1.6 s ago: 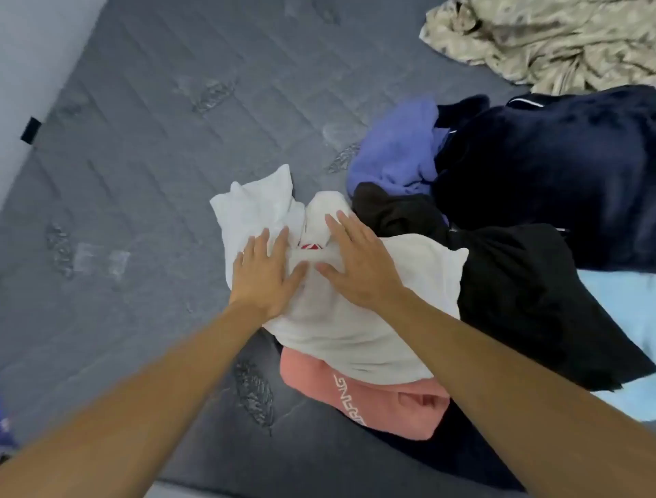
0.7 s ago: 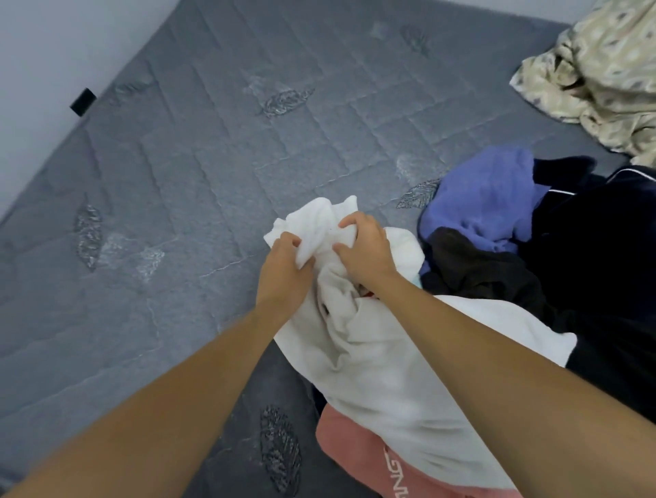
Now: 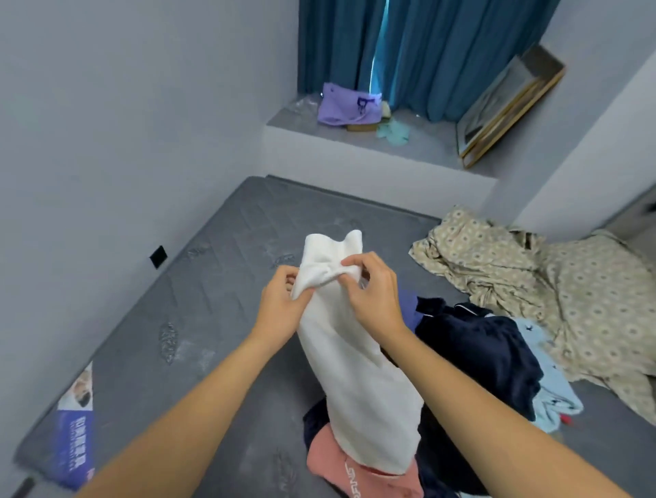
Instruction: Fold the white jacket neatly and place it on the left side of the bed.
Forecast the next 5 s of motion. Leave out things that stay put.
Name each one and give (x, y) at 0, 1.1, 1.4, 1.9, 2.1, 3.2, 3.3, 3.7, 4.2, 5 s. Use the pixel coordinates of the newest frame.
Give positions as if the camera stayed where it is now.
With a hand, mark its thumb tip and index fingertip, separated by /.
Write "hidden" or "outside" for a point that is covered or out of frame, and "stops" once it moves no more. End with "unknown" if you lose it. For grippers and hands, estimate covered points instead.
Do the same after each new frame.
white hooded jacket with red stripes: (357, 370) (128, 495) (95, 452) (183, 363) (218, 344) (247, 368) (247, 368) (247, 368) (247, 368) (230, 314)
left hand: (311, 290)/(306, 283) (5, 120)/outside outside (175, 229)/(166, 227) (209, 222)/(202, 222) (205, 434)/(215, 410) (188, 436)/(201, 413) (170, 460)/(189, 431) (177, 442)/(184, 443) (130, 226)/(133, 227)
right hand: (344, 278)/(342, 268) (206, 172)/(207, 185) (116, 189)/(141, 204) (224, 227)/(230, 230) (247, 218)/(252, 221) (257, 437)/(247, 406) (252, 440)/(241, 409) (248, 463)/(222, 438) (243, 458)/(227, 445) (260, 254)/(260, 270)

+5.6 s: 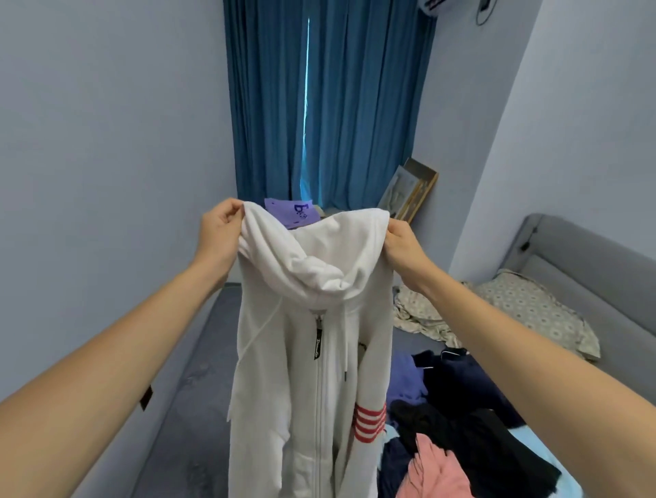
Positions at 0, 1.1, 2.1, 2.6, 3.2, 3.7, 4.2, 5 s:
white hooded jacket with red stripes: (313, 365) (356, 400) (302, 428) (305, 445) (304, 419) (304, 438) (305, 451) (311, 452)
left hand: (241, 213)/(253, 217) (245, 266)/(269, 268) (262, 359)/(265, 362) (279, 391)/(276, 383) (299, 356)/(286, 341) (304, 390)/(296, 374) (332, 406)/(344, 396) (353, 410)/(351, 408)
right hand: (372, 228)/(354, 233) (435, 282)/(433, 294) (339, 355)/(338, 358) (324, 386)/(323, 378) (308, 358)/(315, 341) (315, 383)/(318, 371) (338, 418)/(342, 419) (360, 425)/(368, 426)

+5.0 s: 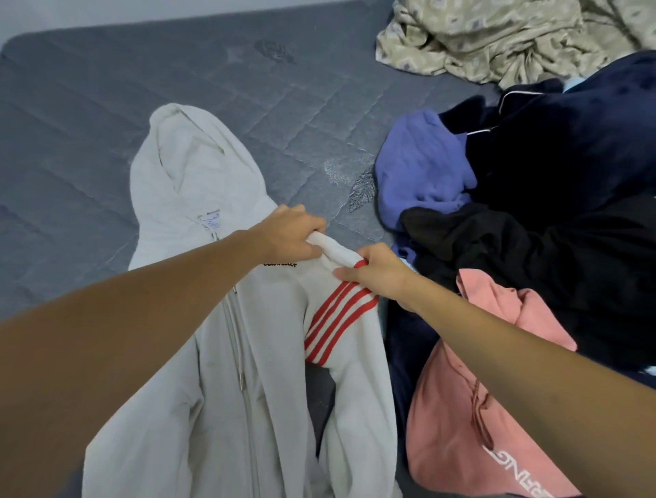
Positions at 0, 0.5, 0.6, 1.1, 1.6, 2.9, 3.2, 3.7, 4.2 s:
white hooded jacket with red stripes: (246, 329) (252, 341) (254, 340) (270, 351) (290, 372) (273, 324) (255, 364) (255, 364) (232, 341)
left hand: (317, 249)/(313, 244) (372, 253)/(366, 254) (379, 238)/(375, 243) (414, 239)/(403, 248) (502, 269)/(489, 278) (504, 299)/(498, 272) (292, 302)/(285, 273) (136, 353)/(117, 345) (65, 341)/(55, 364)
right hand: (336, 275)/(354, 276) (390, 276)/(408, 284) (399, 280)/(428, 288) (456, 290)/(489, 298) (542, 332)/(547, 326) (561, 329)/(550, 297) (359, 308)/(350, 267) (136, 337)/(117, 301) (90, 322)/(94, 312)

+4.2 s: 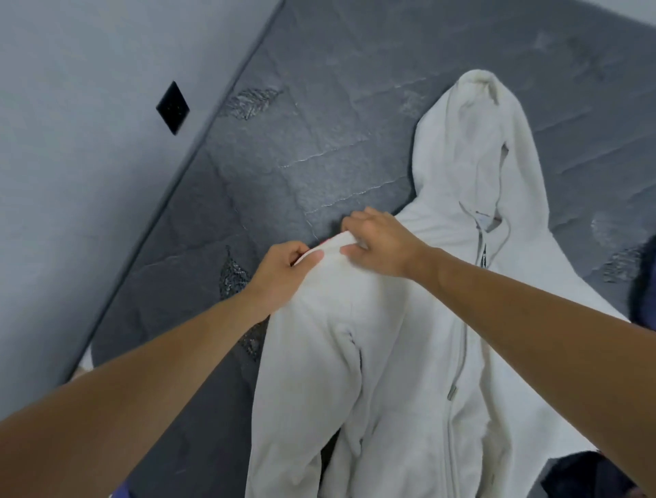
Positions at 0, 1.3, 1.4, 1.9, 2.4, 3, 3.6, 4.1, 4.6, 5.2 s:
white hooded jacket with red stripes: (456, 344) (399, 320) (407, 327) (424, 319) (432, 326) (437, 314) (426, 294) (441, 295) (430, 338) (427, 341)
left hand: (320, 253)/(308, 270) (176, 246)/(164, 254) (178, 247)/(169, 243) (360, 219)/(349, 206) (423, 206)/(389, 188) (416, 184)/(395, 196) (440, 123)/(420, 127) (452, 109)/(450, 118) (451, 239)/(453, 239) (460, 278)/(442, 281)
right hand: (345, 249)/(351, 241) (239, 220)/(250, 214) (244, 217)/(253, 207) (402, 228)/(397, 198) (507, 244)/(531, 213) (514, 217)/(525, 225) (508, 132)/(501, 146) (549, 153)/(541, 167) (541, 293)/(529, 263) (525, 269)/(527, 239)

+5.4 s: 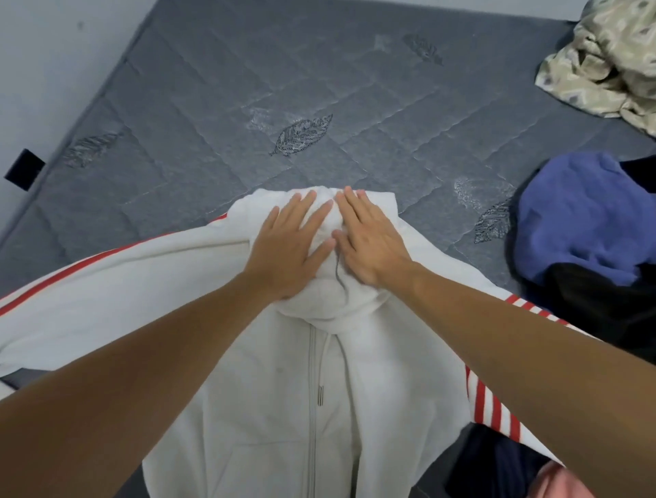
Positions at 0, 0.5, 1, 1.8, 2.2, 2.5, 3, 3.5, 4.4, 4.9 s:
white hooded jacket with red stripes: (313, 354) (313, 354) (274, 325) (205, 347) (171, 376) (176, 374) (144, 334) (189, 332) (325, 398) (448, 417)
left hand: (326, 239)/(321, 206) (205, 280)/(206, 244) outside outside outside outside outside outside (393, 322)/(378, 304) (605, 386)/(545, 356)
right hand: (339, 229)/(345, 195) (297, 236)/(300, 197) (48, 337)/(37, 296) outside outside outside outside outside (488, 346)/(478, 320) outside

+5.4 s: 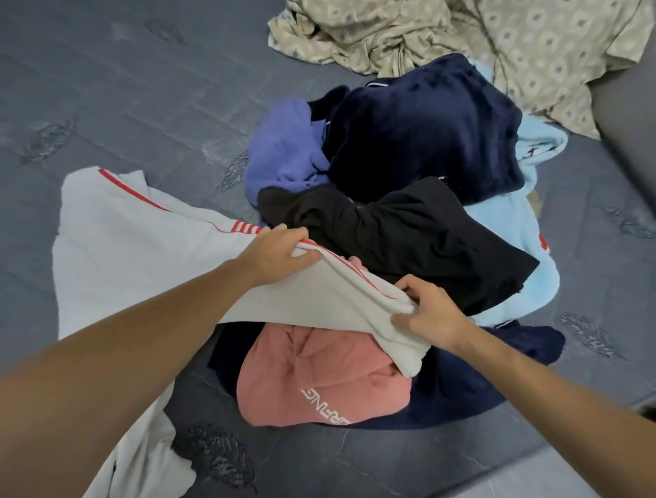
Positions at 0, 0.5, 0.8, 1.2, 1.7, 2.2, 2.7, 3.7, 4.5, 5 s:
white hooded jacket with red stripes: (169, 287) (167, 271) (165, 277) (165, 302) (165, 302) (150, 308) (126, 329) (93, 395) (108, 398) (158, 357)
left hand: (316, 254)/(300, 253) (289, 252)/(281, 251) (294, 253)/(290, 244) (204, 234)/(209, 222) (163, 204)/(163, 203) (119, 280)/(98, 248) (69, 484)/(44, 479) outside outside outside
right hand: (396, 322)/(392, 301) (370, 284)/(375, 284) (370, 292)/(373, 284) (244, 256)/(250, 234) (198, 225)/(207, 223) (147, 300)/(143, 269) (93, 437)/(76, 409) outside/(184, 487) outside outside/(258, 488)

